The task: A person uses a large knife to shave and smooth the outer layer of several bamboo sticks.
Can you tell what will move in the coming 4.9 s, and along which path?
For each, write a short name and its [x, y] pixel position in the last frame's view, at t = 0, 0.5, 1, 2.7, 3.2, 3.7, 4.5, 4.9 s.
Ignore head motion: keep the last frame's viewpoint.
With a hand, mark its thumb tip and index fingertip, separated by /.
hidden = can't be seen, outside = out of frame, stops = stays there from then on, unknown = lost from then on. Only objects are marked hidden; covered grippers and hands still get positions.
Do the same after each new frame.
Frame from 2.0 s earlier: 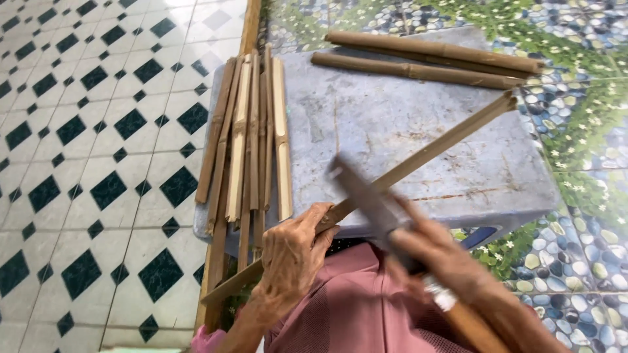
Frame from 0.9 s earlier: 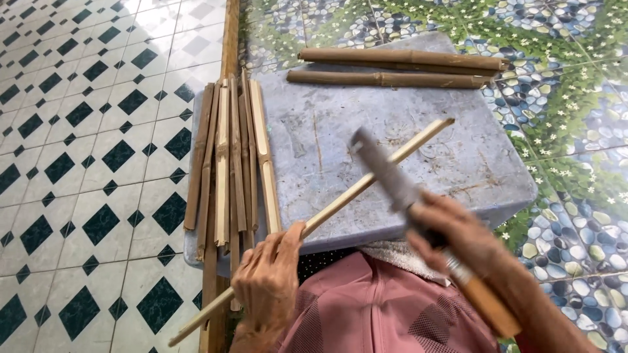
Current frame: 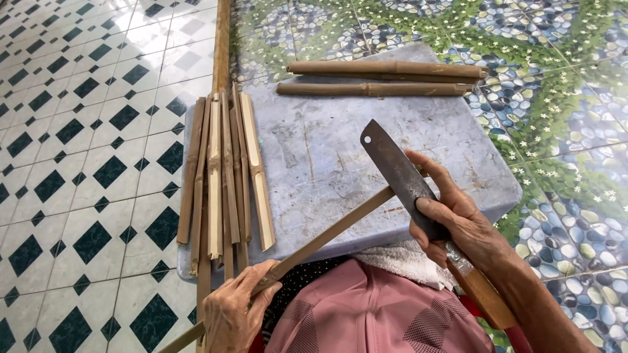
large knife with wooden handle: [430, 216] [442, 199] [416, 240] [449, 203] [412, 226] [380, 245] [433, 205] [418, 225]
split bamboo stick: [294, 260] [312, 258] [309, 251] hidden hidden [334, 195] [337, 200] [324, 190]
left hand: [278, 283]/[275, 259] [292, 283]/[288, 261] [298, 283]/[296, 264] unknown
right hand: [418, 199]/[406, 151] [446, 174]/[446, 138] [406, 222]/[401, 170] [442, 186]/[432, 145] unknown

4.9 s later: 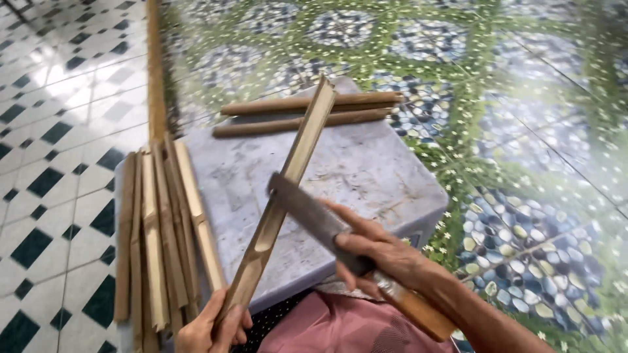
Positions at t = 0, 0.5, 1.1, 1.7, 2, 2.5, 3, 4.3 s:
large knife with wooden handle: [353, 255] [346, 254] [367, 246] [368, 256] [366, 258] [351, 272] [327, 313] [377, 223]
split bamboo stick: [267, 233] [280, 249] [282, 245] [284, 243] [292, 250] [291, 252] [289, 246] [279, 277]
left hand: [238, 304]/[248, 288] [263, 328]/[255, 289] outside/[204, 315] [204, 332]/[205, 302] [221, 344]/[224, 316] [264, 323]/[251, 327] [268, 314]/[262, 309] outside
right hand: [339, 239]/[320, 200] [327, 235]/[316, 192] [344, 222]/[336, 195] [344, 229]/[341, 229] [340, 234]/[323, 216] [328, 249]/[321, 212] [309, 300]/[292, 264] [360, 208]/[347, 196]

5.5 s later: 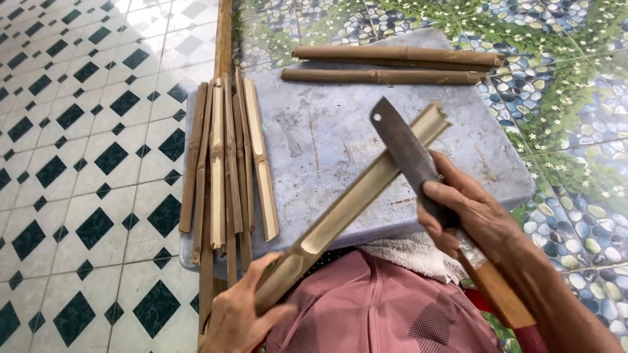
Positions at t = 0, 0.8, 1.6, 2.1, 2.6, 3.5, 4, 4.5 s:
large knife with wooden handle: [444, 211] [403, 247] [440, 208] [476, 186] [402, 253] [378, 269] [385, 255] [449, 203]
split bamboo stick: [329, 227] [330, 228] [326, 235] [306, 222] [321, 214] [318, 214] [310, 222] [309, 235]
left hand: [297, 305]/[277, 253] [296, 290]/[286, 246] [294, 294]/[282, 249] [283, 294]/[272, 245] [297, 274]/[301, 229] [286, 275]/[294, 239] [292, 264]/[285, 236] [287, 270]/[283, 240]
right hand: [425, 186]/[408, 165] [382, 231]/[364, 191] [429, 192]/[416, 152] [469, 158]/[456, 129] [381, 236]/[364, 191] [360, 253]/[344, 200] [367, 233]/[346, 195] [436, 173]/[412, 161]

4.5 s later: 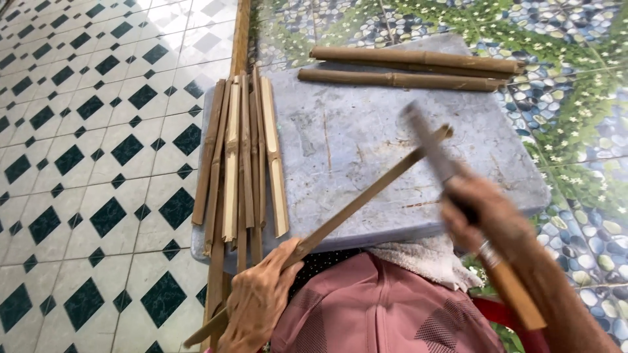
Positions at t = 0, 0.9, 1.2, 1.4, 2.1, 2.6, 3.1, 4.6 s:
large knife with wooden handle: [465, 208] [473, 205] [502, 184] [457, 229] [396, 271] [436, 234] [461, 217] [478, 192]
split bamboo stick: [322, 233] [316, 239] [315, 234] [322, 219] [377, 191] [361, 199] [351, 205] [342, 210]
left hand: [298, 266]/[296, 236] [300, 263]/[298, 236] [297, 262]/[295, 240] [308, 248]/[311, 221] [304, 246]/[312, 218] [290, 251]/[302, 224] [278, 249]/[295, 225] [257, 274]/[247, 236]
right hand: [454, 177]/[429, 164] [458, 169]/[456, 209] [493, 147]/[492, 176] [443, 198]/[422, 166] [381, 252]/[370, 203] [424, 215]/[419, 177] [450, 196]/[442, 162] [467, 164]/[474, 176]

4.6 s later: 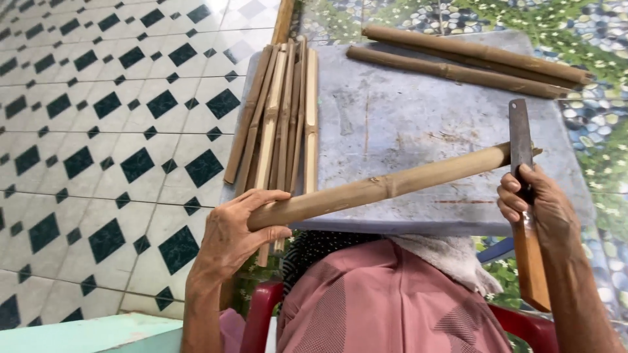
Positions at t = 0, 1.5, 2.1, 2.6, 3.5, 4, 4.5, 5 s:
large knife with wooden handle: [525, 196] [482, 223] [470, 179] outside [467, 220] [460, 207] [431, 247] [447, 249]
split bamboo stick: [388, 186] [382, 160] [418, 157] [599, 88] [350, 161] [350, 179] [363, 192] [376, 202]
left hand: [293, 234]/[288, 196] [300, 197]/[296, 175] [368, 196]/[342, 92] [440, 173]/[439, 91] [331, 192]/[349, 173] [355, 198]/[350, 178] [368, 213]/[362, 202] [373, 227]/[370, 214]
right hand: [519, 165]/[524, 179] [466, 209]/[457, 161] [449, 161]/[442, 133] [615, 91]/[535, 85] [469, 202]/[471, 176] [454, 188]/[431, 147] [404, 211]/[399, 211] [428, 219]/[424, 170]

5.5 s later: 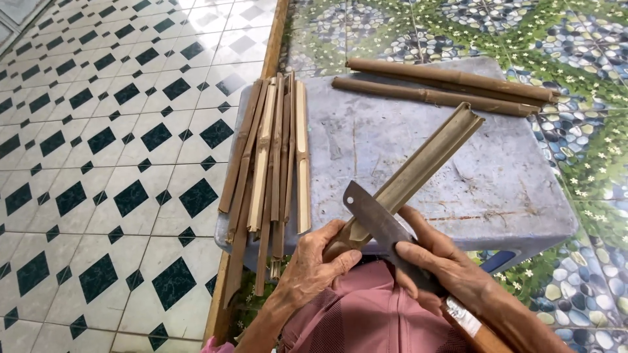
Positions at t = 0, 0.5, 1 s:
large knife with wooden handle: [424, 275] [452, 259] [421, 277]
split bamboo stick: [365, 226] [353, 236] [361, 213]
left hand: [361, 252]/[360, 241] [343, 265]/[342, 244] [355, 225]/[356, 192]
right hand: [400, 247]/[392, 200] [427, 224]/[427, 191] [401, 247]/[389, 201]

